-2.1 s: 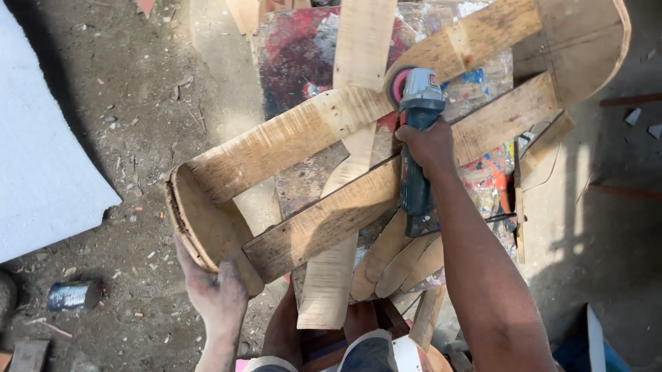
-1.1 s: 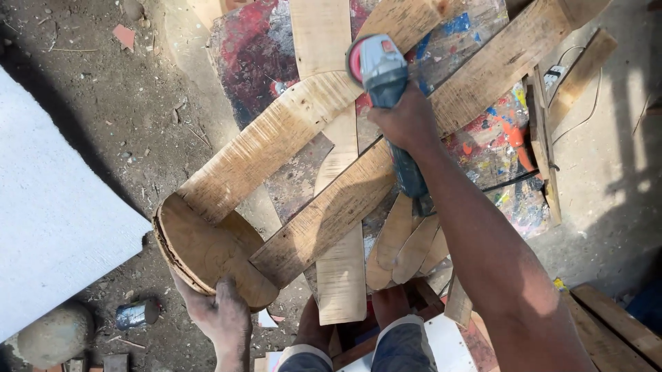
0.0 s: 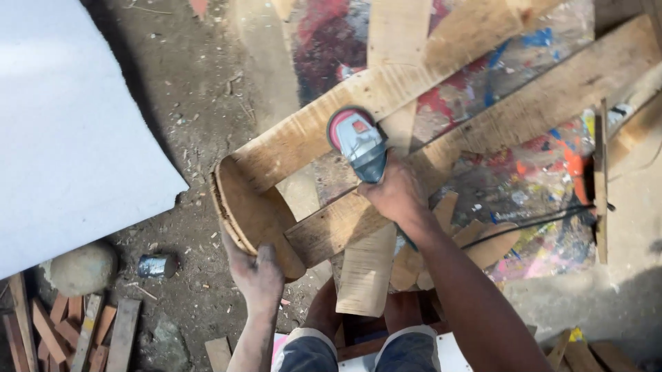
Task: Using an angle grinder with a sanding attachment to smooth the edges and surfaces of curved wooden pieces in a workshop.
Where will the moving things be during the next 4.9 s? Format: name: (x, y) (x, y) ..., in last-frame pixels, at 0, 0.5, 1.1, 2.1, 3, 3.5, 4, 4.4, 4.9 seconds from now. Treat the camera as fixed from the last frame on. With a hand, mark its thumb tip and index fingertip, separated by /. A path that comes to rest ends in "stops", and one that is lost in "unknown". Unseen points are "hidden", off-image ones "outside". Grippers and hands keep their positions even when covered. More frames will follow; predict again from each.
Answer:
angle grinder with pink sanding disc: (367, 160) (305, 188) (320, 175) (452, 117) (305, 190) (381, 136) (437, 131) (337, 176) (311, 201)
wooden slat frame with rounded ends: (414, 132) (400, 135) (387, 130) (397, 133) (380, 138) (389, 131) (400, 130) (390, 128) (392, 126)
left hand: (267, 248)/(224, 214) (267, 251)/(223, 217) (256, 251)/(231, 220) (274, 251)/(230, 221) (256, 251)/(235, 221) (272, 247)/(242, 225) (281, 252)/(244, 225) (268, 253)/(234, 224) (279, 256)/(238, 225)
right hand: (364, 183)/(382, 166) (307, 209)/(325, 175) (312, 203)/(333, 178) (432, 132)/(453, 119) (303, 213)/(322, 190) (368, 162)/(385, 137) (418, 150)/(431, 130) (328, 203)/(341, 180) (314, 221)/(330, 190)

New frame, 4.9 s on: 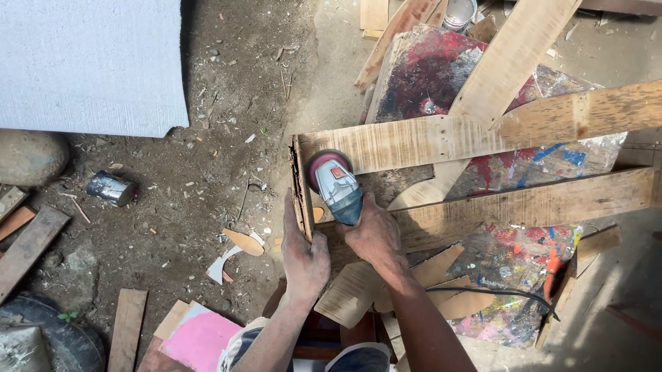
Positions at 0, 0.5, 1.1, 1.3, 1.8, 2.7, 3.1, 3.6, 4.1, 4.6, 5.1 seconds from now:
angle grinder with pink sanding disc: (343, 200) (344, 184) (342, 193) (342, 194) (385, 168) (388, 180) (352, 193) (340, 196) (465, 180) (423, 175) (374, 185)
wooden slat frame with rounded ends: (481, 174) (479, 175) (477, 177) (475, 175) (474, 173) (466, 169) (463, 169) (468, 171) (480, 169) (490, 166) (498, 164)
left hand: (317, 240)/(285, 195) (319, 238)/(287, 192) (316, 238)/(286, 188) (317, 238)/(287, 189) (317, 230)/(289, 195) (316, 235)/(288, 190) (316, 236)/(287, 187) (317, 228)/(287, 190) (316, 228)/(281, 192) (310, 233)/(275, 193) (320, 226)/(277, 194)
right hand: (342, 220)/(363, 198) (335, 208)/(356, 193) (334, 216)/(353, 200) (336, 219)/(355, 205) (356, 189)/(379, 181) (363, 199)/(390, 189) (339, 217)/(359, 204) (340, 221)/(356, 209) (441, 194)/(458, 178) (412, 197)/(428, 184) (375, 214)/(393, 193)

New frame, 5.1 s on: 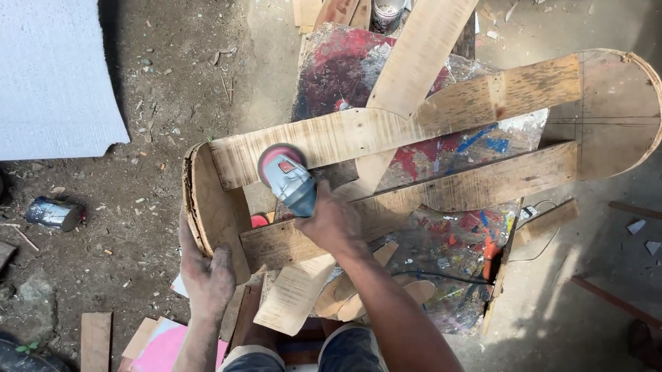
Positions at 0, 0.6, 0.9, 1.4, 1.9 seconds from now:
angle grinder with pink sanding disc: (297, 192) (330, 170) (341, 150) (326, 160) (458, 153)
right hand: (300, 221)/(318, 197) (330, 197)/(342, 180) (328, 174)/(345, 154) (319, 185)/(339, 172) (435, 165)/(454, 156)

